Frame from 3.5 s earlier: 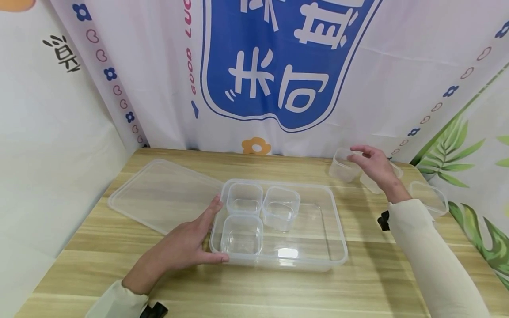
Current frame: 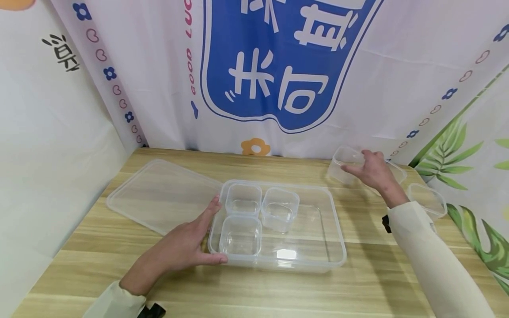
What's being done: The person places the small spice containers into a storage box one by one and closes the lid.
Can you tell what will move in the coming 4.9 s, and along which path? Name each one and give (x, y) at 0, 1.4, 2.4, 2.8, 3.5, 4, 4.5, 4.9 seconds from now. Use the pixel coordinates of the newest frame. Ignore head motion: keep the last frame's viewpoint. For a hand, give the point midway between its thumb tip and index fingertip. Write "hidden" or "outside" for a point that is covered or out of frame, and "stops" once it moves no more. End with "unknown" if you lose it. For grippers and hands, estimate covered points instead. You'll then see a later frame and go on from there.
small clear square container: (344, 165) (335, 168) (323, 195) (320, 201) (315, 206) stops
right hand: (346, 159) (335, 165) (321, 190) (316, 195) (311, 202) stops

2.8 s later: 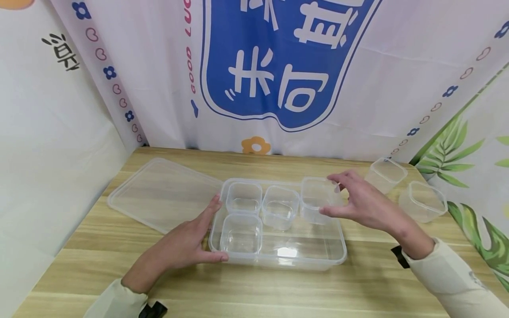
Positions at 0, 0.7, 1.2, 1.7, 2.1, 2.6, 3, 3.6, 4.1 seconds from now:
right hand: (317, 193) (312, 200) (310, 201) (310, 202) (310, 203) (310, 202) (311, 202) (335, 189) (364, 182)

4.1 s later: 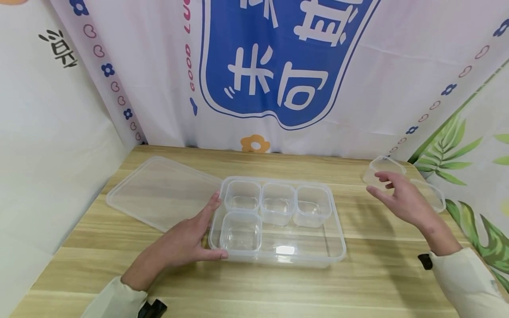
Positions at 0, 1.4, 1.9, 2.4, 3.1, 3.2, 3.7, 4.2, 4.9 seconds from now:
small clear square container: (429, 196) (418, 199) (418, 199) (417, 199) (413, 195) (411, 195) (404, 191) (391, 189) (356, 199)
right hand: (363, 180) (419, 192) (419, 196) (420, 194) (415, 186) (413, 185) (404, 183) (388, 183) (351, 195)

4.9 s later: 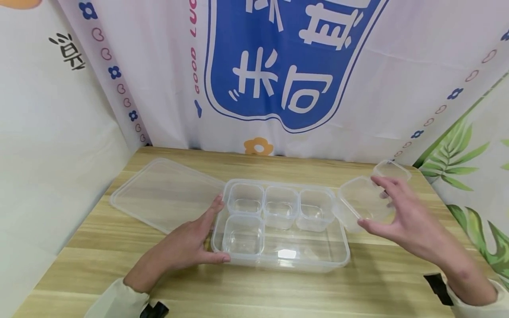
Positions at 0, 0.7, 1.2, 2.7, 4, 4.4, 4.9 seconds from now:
small clear square container: (362, 203) (321, 217) (304, 223) (285, 235) stops
right hand: (356, 199) (318, 212) (300, 220) (282, 233) (286, 226) (303, 208) (334, 185)

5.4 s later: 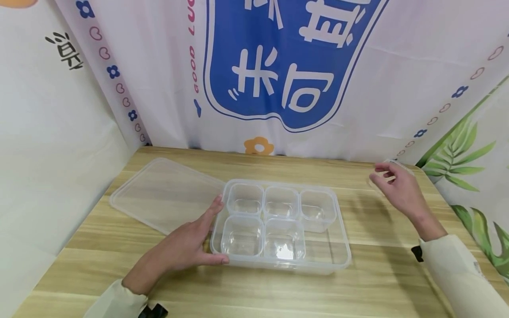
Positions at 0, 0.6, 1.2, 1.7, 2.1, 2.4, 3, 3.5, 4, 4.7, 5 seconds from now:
small clear square container: (390, 176) (390, 176) (391, 178) (390, 178) (390, 178) (391, 177) (387, 174) (378, 178) (368, 192) (344, 224) (335, 229)
right hand: (365, 170) (394, 169) (393, 175) (393, 179) (391, 182) (389, 176) (392, 174) (383, 176) (373, 193) (348, 220) (339, 227)

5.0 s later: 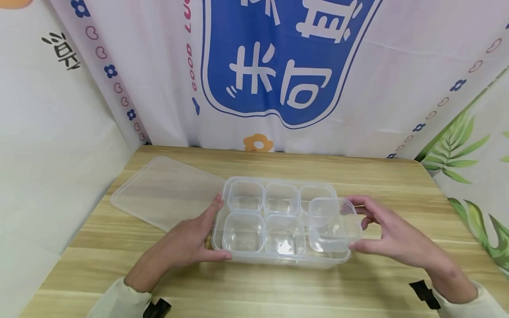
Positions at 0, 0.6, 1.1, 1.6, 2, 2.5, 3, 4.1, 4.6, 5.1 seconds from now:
small clear square container: (334, 224) (328, 229) (326, 234) (324, 235) stops
left hand: (219, 224) (218, 223) (219, 223) (219, 223) (219, 223) (219, 223) (218, 224) (170, 185) (151, 174) (148, 176)
right hand: (337, 222) (331, 227) (331, 228) (329, 232) (328, 233) (329, 228) stops

